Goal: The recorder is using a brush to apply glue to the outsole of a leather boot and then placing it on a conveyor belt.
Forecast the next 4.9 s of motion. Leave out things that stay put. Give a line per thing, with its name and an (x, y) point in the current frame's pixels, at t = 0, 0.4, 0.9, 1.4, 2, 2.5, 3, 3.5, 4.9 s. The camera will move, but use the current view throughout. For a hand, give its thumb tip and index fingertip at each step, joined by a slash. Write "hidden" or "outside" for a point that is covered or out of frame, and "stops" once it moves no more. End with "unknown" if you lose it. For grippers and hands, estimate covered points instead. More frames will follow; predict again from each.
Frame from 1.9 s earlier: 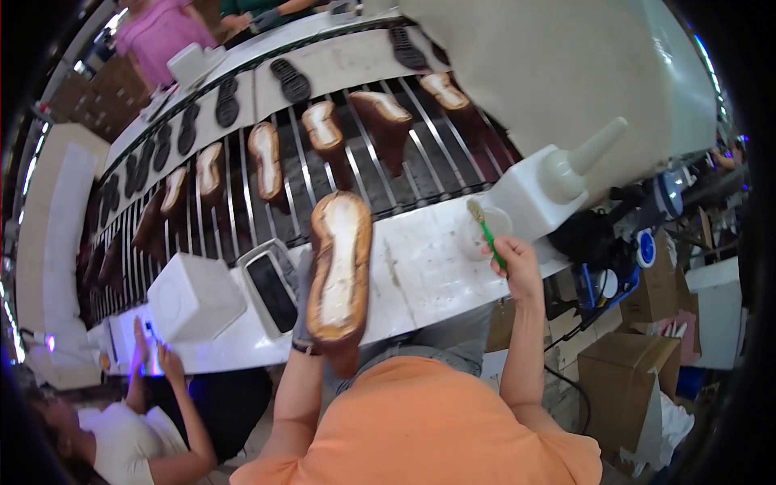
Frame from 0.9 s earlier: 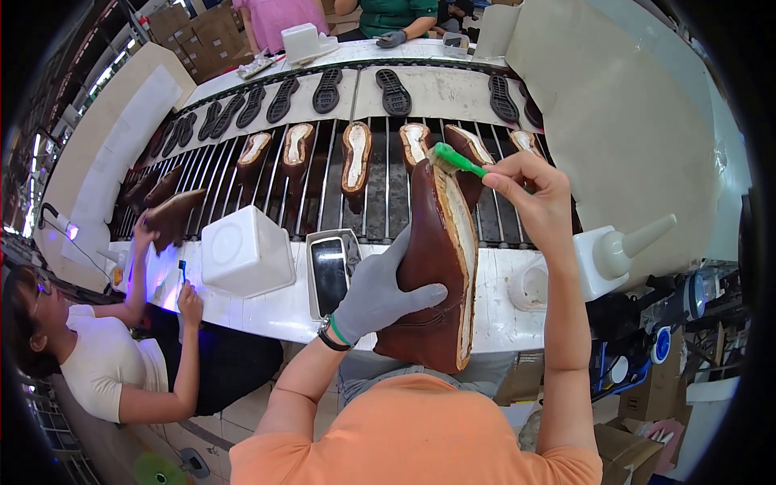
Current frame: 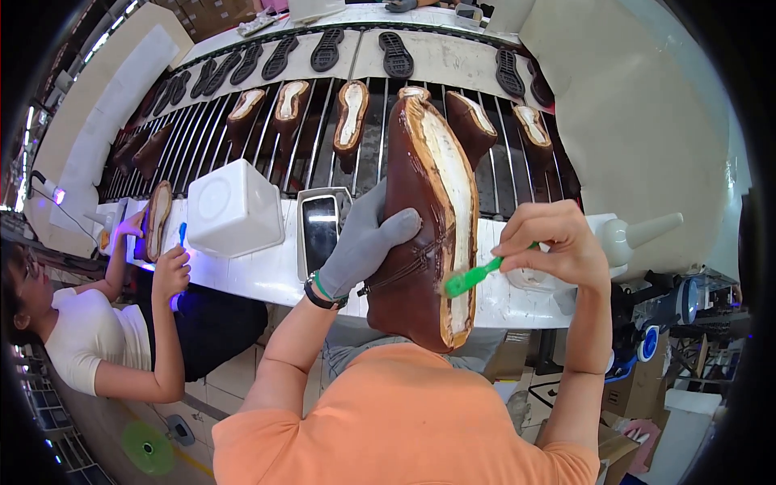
green glue brush: (485, 270) (486, 299) (489, 272) (489, 273) (490, 241) (468, 218) (525, 217) (515, 130) (479, 256)
brown leather boot: (427, 228) (419, 216) (420, 217) (434, 260) (443, 286) (447, 288) (449, 277) (391, 207) (401, 194)
left hand: (419, 214)/(421, 184) (407, 195)/(413, 175) (409, 182)/(417, 172) (435, 200)/(456, 214) (507, 285)/(494, 277) (482, 260)/(485, 266) (426, 223)/(453, 221) (404, 205)/(360, 172) (427, 226)/(409, 191)
right hand: (506, 256)/(509, 241) (506, 285)/(508, 272) (505, 270)/(507, 255) (505, 270)/(506, 256) (502, 247)/(501, 229) (488, 226)/(490, 213) (540, 205)/(529, 197) (531, 148)/(529, 141) (487, 258)/(490, 249)

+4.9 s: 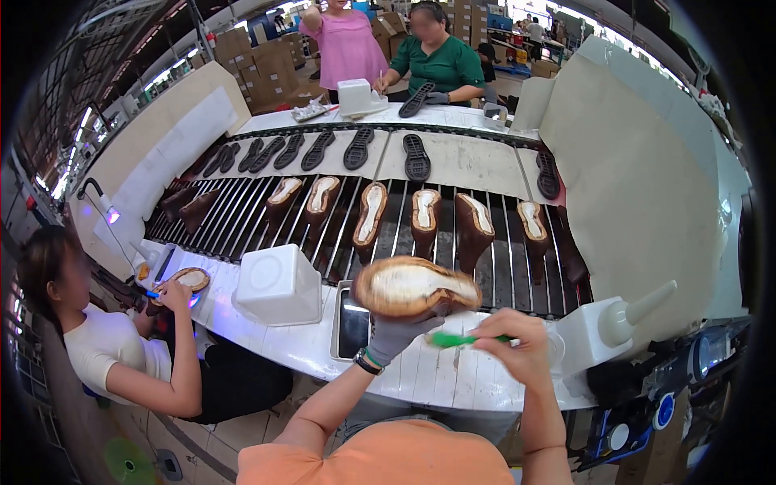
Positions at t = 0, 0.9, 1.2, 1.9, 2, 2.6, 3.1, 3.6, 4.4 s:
green glue brush: (467, 341) (524, 331) (511, 338) (448, 314) (445, 308) (463, 310) (455, 313) (451, 317) (563, 331)
brown leather boot: (415, 289) (451, 343) (439, 322) (250, 210) (230, 197) (250, 198) (249, 205) stops
brown leather boot: (283, 198) (283, 198) (283, 198) (283, 198) (283, 198) (283, 198) (283, 198) (268, 195) (438, 296)
left hand: (434, 317)/(421, 286) (437, 392)/(443, 339) (429, 355)/(418, 324) (249, 235)/(252, 230) (233, 219)/(233, 220) (247, 207)/(238, 204) (281, 196)/(268, 192) (269, 189)/(255, 175) (431, 325)/(410, 287)
right hand: (474, 342)/(477, 335) (528, 343)/(525, 345) (516, 349)/(512, 353) (447, 315)/(445, 312) (439, 316)/(438, 312) (454, 321)/(457, 315) (449, 325)/(452, 320) (446, 329)/(450, 324) (565, 352)/(568, 344)

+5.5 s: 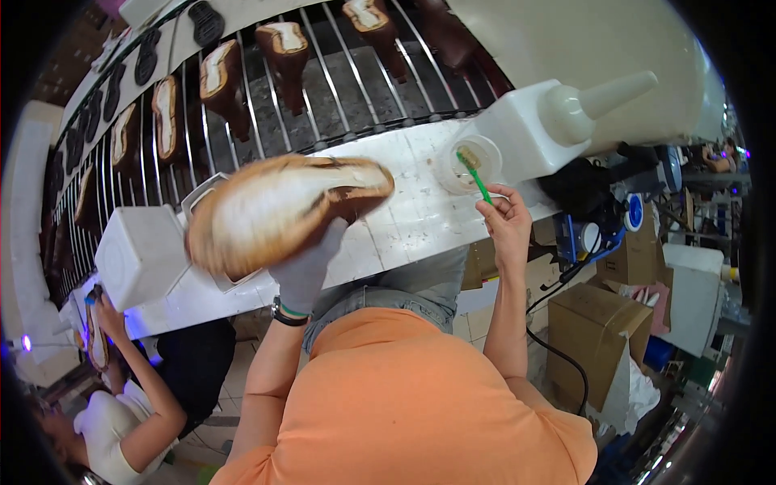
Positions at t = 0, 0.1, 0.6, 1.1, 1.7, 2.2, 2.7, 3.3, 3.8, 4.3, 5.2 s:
green glue brush: (479, 182) (475, 179) (363, 282) (377, 210) (384, 219) (381, 214) (376, 268) (371, 254) (354, 170) (379, 204) (482, 199)
brown leather boot: (285, 212) (303, 248) (335, 252) (344, 251) (340, 252) (338, 251) (334, 248) (347, 248) (357, 195) (350, 171) (282, 204)
left hand: (336, 222)/(297, 192) (338, 232)/(317, 193) (352, 239)/(317, 215) (363, 254)/(322, 245) (360, 249)/(324, 250) (366, 247)/(321, 243) (354, 239)/(321, 220) (372, 275)/(353, 201) (343, 242)/(362, 197) (336, 216)/(356, 168) (264, 183)/(280, 160)
right hand: (485, 199)/(485, 191) (476, 193)/(475, 186) (379, 288)/(373, 273) (393, 222)/(394, 218) (399, 218)/(402, 219) (399, 224)/(402, 225) (390, 271)/(386, 260) (389, 255)/(385, 238) (391, 168)/(391, 153) (415, 178)/(412, 164) (492, 208)/(489, 215)

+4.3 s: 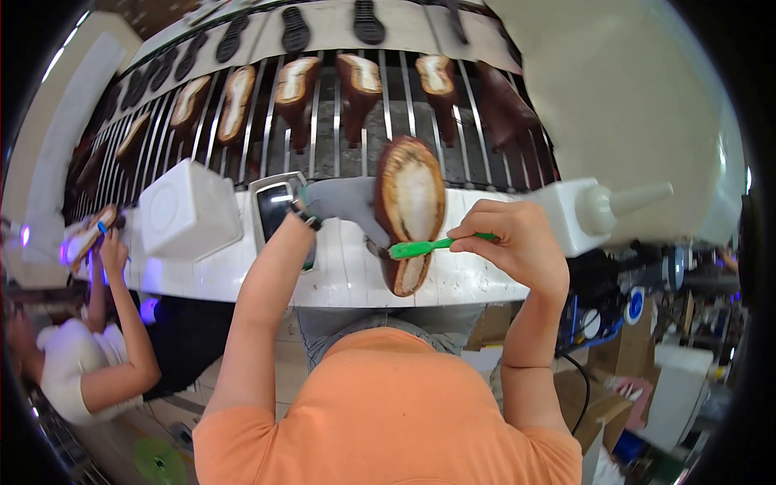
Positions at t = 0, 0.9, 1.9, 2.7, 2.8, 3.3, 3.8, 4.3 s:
green glue brush: (434, 245) (503, 263) (447, 161) (453, 195) (452, 208) (446, 205) (445, 239) (460, 278)
brown leather boot: (410, 212) (341, 222) (401, 235) (391, 242) (388, 242) (384, 236) (384, 240) (402, 268)
left hand: (387, 246)/(412, 211) (332, 198)/(347, 183) (405, 237)/(391, 190) (388, 227)/(394, 194) (382, 219)/(389, 188) (369, 209)/(377, 187) (367, 203)/(383, 191) (391, 206)/(415, 218)
right hand: (468, 231)/(469, 220) (510, 272)/(506, 278) (463, 171)/(469, 170) (469, 196)/(473, 183) (470, 209)/(473, 196) (466, 212)/(473, 202) (461, 239)/(467, 229) (473, 279)/(473, 260)

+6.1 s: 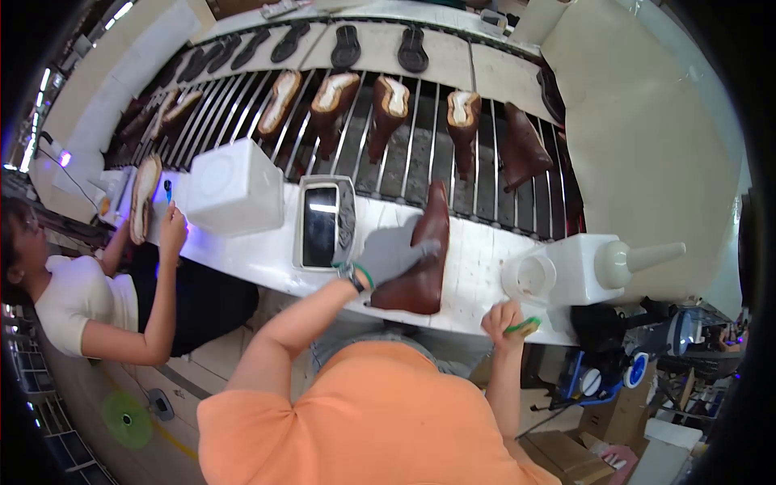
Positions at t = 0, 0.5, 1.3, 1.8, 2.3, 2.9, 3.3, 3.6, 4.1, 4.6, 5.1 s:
green glue brush: (519, 327) (494, 307) (503, 306) (507, 307) (498, 307) (487, 308) (535, 284) (551, 299) (541, 296) (549, 291) (451, 316)
brown leather boot: (422, 257) (422, 252) (237, 93) (242, 114) stops
brown leather boot: (389, 109) (389, 109) (389, 109) (389, 109) (389, 109) (388, 109) (434, 98) (403, 210) (407, 249) (426, 284) (435, 283)
left hand: (436, 244)/(416, 220) (401, 303)/(407, 238) (214, 107)/(219, 108) (224, 133)/(215, 135) (336, 36)/(340, 52) (371, 92)/(377, 104) (381, 72)/(385, 73) (384, 234)/(372, 202) (416, 258)/(394, 233) (436, 294)/(414, 263) (446, 301)/(419, 273)
right hand: (526, 327)/(511, 328) (494, 308)/(482, 314) (496, 304)/(491, 312) (501, 305)/(494, 314) (495, 305)/(486, 315) (487, 309)/(476, 316) (531, 292)/(530, 284) (551, 313)/(559, 309) (547, 308)/(550, 308) (546, 298)/(547, 293) (458, 323)/(462, 313)

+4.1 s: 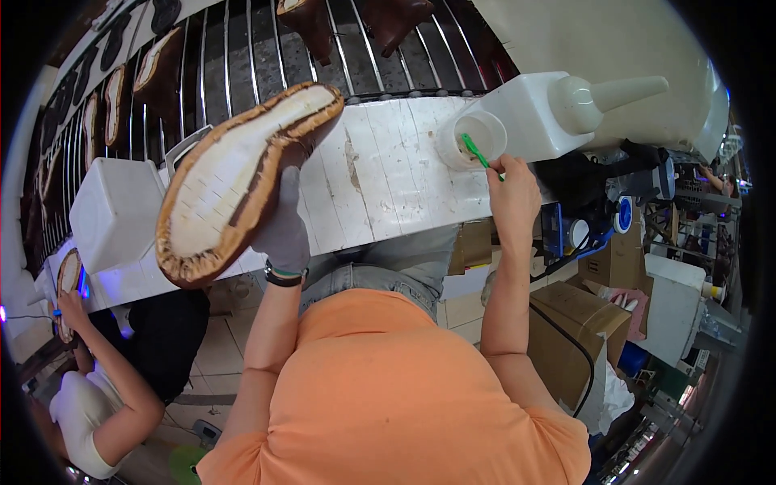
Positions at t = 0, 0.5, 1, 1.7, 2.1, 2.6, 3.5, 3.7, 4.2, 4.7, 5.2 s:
green glue brush: (481, 158) (490, 150) (366, 228) (392, 125) (383, 162) (380, 159) (354, 248) (363, 218) (400, 84) (394, 77) (391, 121)
brown leather boot: (242, 182) (320, 202) (330, 196) (335, 196) (333, 198) (335, 197) (318, 200) (331, 200) (362, 136) (344, 111) (328, 105)
left hand: (294, 176)/(256, 162) (345, 205)/(303, 181) (359, 208)/(302, 193) (363, 216)/(311, 201) (362, 218)/(308, 198) (361, 220)/(305, 194) (349, 196)/(318, 144) (367, 221)/(346, 143) (339, 192)/(373, 139) (321, 153)/(358, 108) (307, 140)/(333, 97)
right hand: (495, 170)/(498, 170) (488, 159)/(487, 153) (379, 234)/(378, 219) (402, 138)/(407, 142) (396, 165)/(400, 164) (398, 166)/(402, 170) (373, 245)/(367, 229) (382, 221)/(379, 200) (428, 92)/(436, 77) (419, 78)/(423, 61) (405, 125)/(410, 115)

